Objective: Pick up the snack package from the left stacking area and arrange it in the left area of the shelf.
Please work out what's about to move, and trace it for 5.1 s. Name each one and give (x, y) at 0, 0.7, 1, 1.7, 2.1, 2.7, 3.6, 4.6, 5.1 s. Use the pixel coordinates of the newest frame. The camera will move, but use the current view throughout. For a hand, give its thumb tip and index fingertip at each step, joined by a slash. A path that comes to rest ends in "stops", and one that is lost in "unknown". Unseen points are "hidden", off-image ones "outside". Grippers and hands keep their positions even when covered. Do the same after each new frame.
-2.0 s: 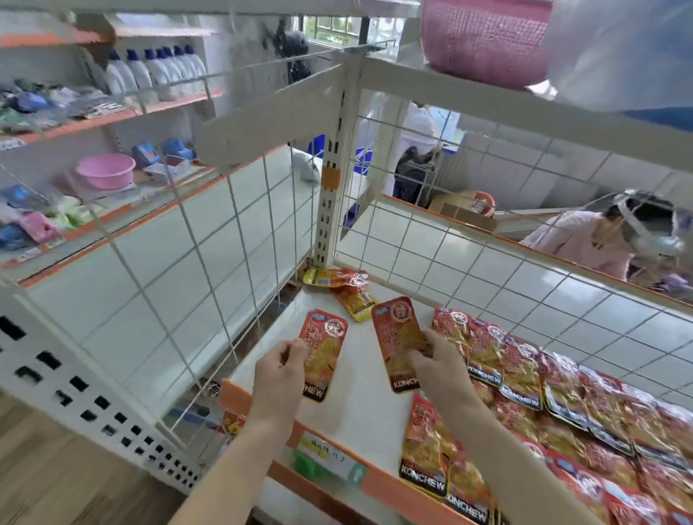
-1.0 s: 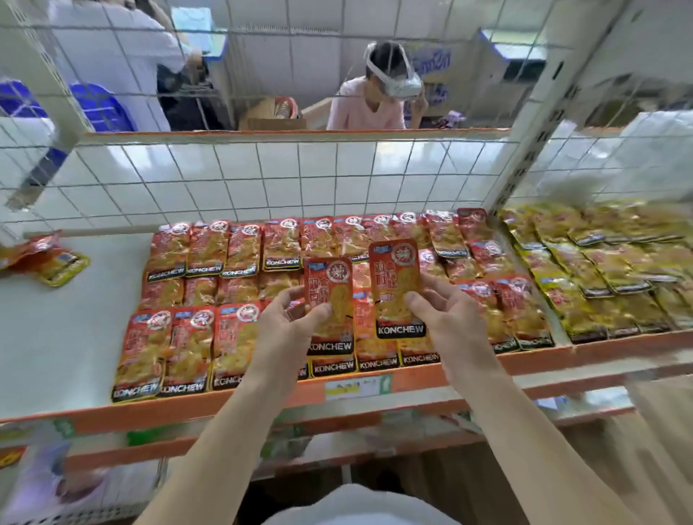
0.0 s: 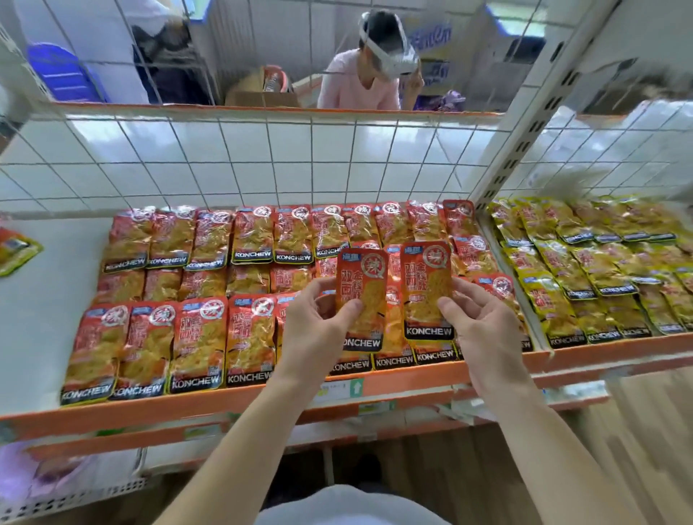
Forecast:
red KONCHEW snack packet: (362, 299) (355, 241) (363, 230) (361, 233) (366, 228) stops
red KONCHEW snack packet: (427, 290) (409, 241) (398, 229) (390, 232) (398, 228) stops
left hand: (360, 301)/(349, 280) (353, 242)/(343, 218) (361, 231)/(353, 198) (380, 244)/(371, 215) (405, 250)/(401, 220) (403, 248)/(397, 219) (401, 249)/(393, 225) (497, 325)/(491, 274) (661, 382)/(655, 314)
right hand: (440, 300)/(445, 278) (424, 246)/(429, 214) (412, 235)/(406, 208) (405, 244)/(391, 218) (426, 245)/(419, 215) (420, 252)/(414, 228) (419, 256)/(416, 228) (519, 332)/(533, 291) outside

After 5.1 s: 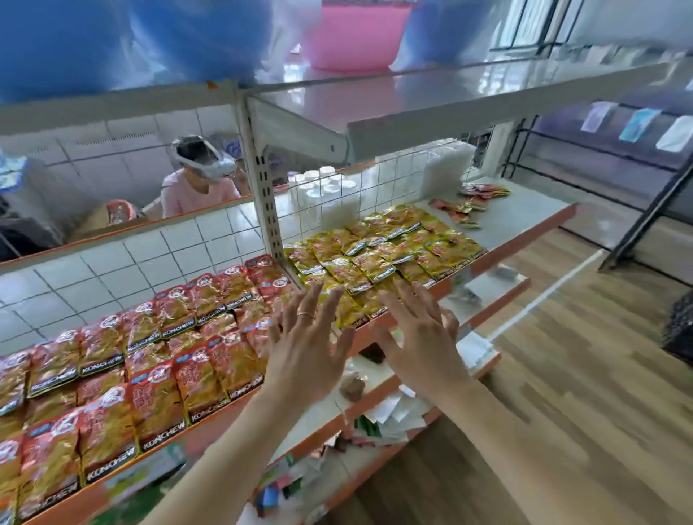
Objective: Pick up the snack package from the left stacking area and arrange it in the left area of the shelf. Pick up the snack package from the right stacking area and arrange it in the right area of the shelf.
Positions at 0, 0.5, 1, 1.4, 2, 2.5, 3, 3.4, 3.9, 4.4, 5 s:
red KONCHEW snack packet: hidden hidden (477, 204) (477, 204) (477, 204) (477, 204) (489, 212) (490, 214) (490, 209) (477, 223) (464, 291)
red KONCHEW snack packet: hidden hidden (493, 188) (493, 188) (493, 188) (493, 188) (490, 192) (493, 193) (510, 184) (499, 201) (490, 257)
left hand: (352, 324)/(338, 283) (545, 289)/(514, 249) (571, 266)/(551, 237) (538, 223)/(526, 199) (519, 214)/(505, 195) (501, 211)/(484, 195) (510, 213)/(496, 215) (504, 212)/(495, 216) (503, 203)/(504, 200) (492, 211)/(490, 211) (485, 278)/(480, 279)
right hand: (373, 320)/(378, 288) (573, 297)/(544, 268) (601, 258)/(577, 242) (558, 217)/(549, 210) (527, 202)/(519, 196) (513, 199)/(507, 190) (498, 196)/(495, 188) (505, 195)/(500, 190) (522, 182)/(516, 176) (510, 193)/(502, 190) (499, 250)/(498, 241)

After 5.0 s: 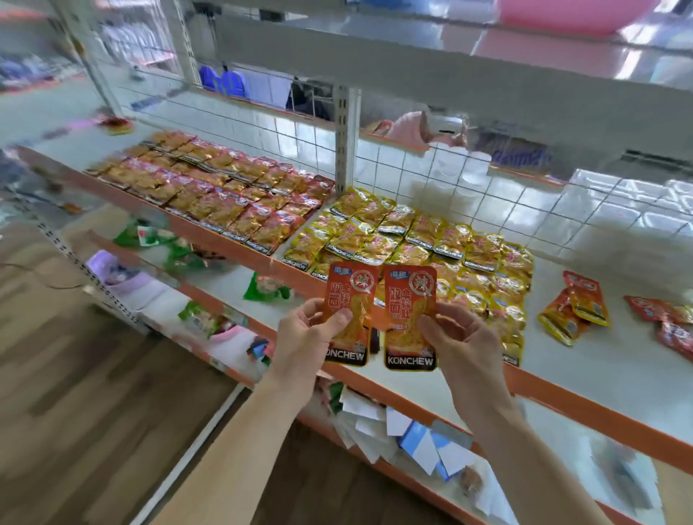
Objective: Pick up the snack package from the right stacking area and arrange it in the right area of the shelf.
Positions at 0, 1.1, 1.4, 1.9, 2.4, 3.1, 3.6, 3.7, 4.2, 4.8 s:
red KONCHEW snack packet: (349, 313) (191, 234) (194, 203) (185, 190) (200, 165) (216, 161) (218, 166) (219, 165) (223, 161) (239, 164)
red KONCHEW snack packet: (410, 317) (226, 228) (222, 191) (207, 166) (198, 148) (193, 136) (189, 136) (191, 136) (193, 129) hidden
left hand: (352, 311)/(348, 307) (184, 223)/(183, 222) (188, 191)/(186, 190) (179, 179)/(179, 178) (193, 154)/(194, 155) (205, 151)/(213, 135) (203, 164)/(216, 152) (206, 162)/(219, 151) (211, 162)/(223, 149) (236, 176)/(253, 161)
right hand: (418, 316)/(423, 304) (247, 236)/(254, 233) (243, 204)/(249, 202) (230, 183)/(235, 179) (228, 174)/(232, 170) (226, 157)/(243, 147) (214, 167)/(228, 157) (218, 166)/(230, 155) (221, 167)/(236, 155) (248, 177)/(267, 166)

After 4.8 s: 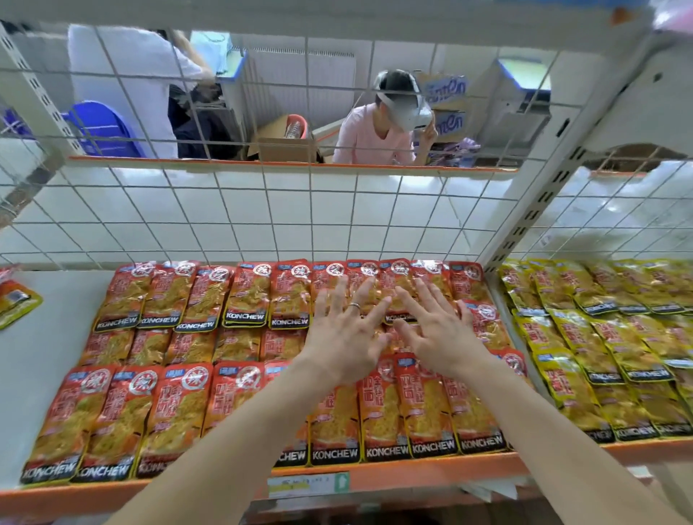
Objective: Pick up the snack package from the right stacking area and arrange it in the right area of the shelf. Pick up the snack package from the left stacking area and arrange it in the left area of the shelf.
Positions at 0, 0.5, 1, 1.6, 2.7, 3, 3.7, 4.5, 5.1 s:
red KONCHEW snack packet: (14, 302) (14, 302) (14, 302) (14, 302) (14, 302) (14, 302) (14, 302) (14, 302) outside
red KONCHEW snack packet: outside outside outside outside outside outside outside outside (10, 315)
left hand: (389, 328)/(387, 287) (410, 325)/(406, 294) (394, 318)/(386, 281) (376, 325)/(371, 288) (231, 367)/(210, 316) (183, 403)/(150, 353) (72, 447)/(52, 389) (12, 326)/(8, 295) outside
right hand: (397, 318)/(399, 283) (417, 314)/(423, 288) (402, 318)/(400, 286) (388, 323)/(390, 293) (260, 363)/(265, 305) (226, 395)/(225, 333) (118, 414)/(118, 351) outside outside

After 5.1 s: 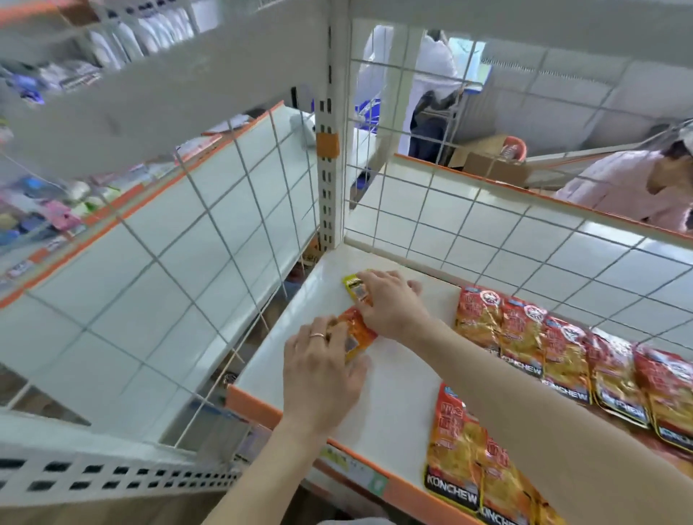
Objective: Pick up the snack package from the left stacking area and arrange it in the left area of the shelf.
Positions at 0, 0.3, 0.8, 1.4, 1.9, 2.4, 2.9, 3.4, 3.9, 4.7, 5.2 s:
red KONCHEW snack packet: (353, 332) (371, 333) (358, 303) (540, 390) outside hidden outside outside outside outside outside
red KONCHEW snack packet: (360, 291) (380, 290) (465, 317) (639, 469) outside hidden hidden outside outside outside outside
left hand: (360, 355)/(343, 335) (363, 354)/(347, 335) (340, 327)/(343, 317) (540, 398)/(545, 385) outside unknown
right hand: (358, 299)/(356, 275) (372, 302)/(385, 268) (475, 354)/(462, 301) (638, 480)/(615, 464) outside unknown

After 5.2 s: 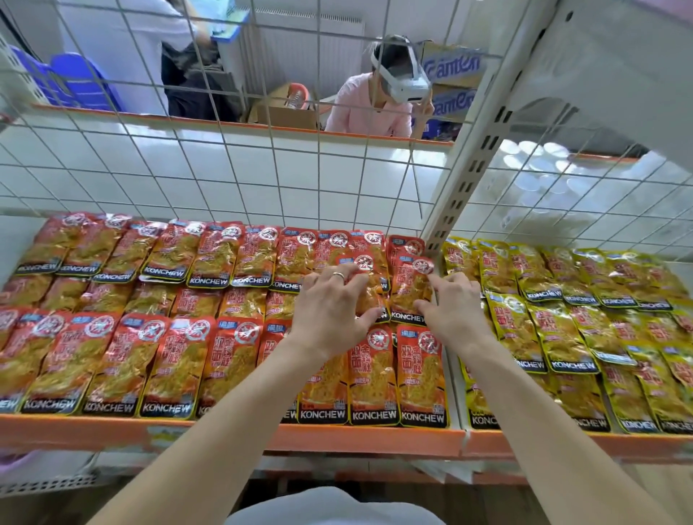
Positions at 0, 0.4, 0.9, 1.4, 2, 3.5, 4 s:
left hand: (383, 303)/(368, 271) (383, 310)/(377, 279) (382, 313)/(378, 284) (311, 310)/(298, 268) (116, 403)/(110, 357) outside/(430, 487) outside
right hand: (415, 297)/(432, 271) (402, 308)/(408, 269) (403, 307)/(408, 273) (360, 310)/(364, 268) (161, 384)/(170, 323) outside outside

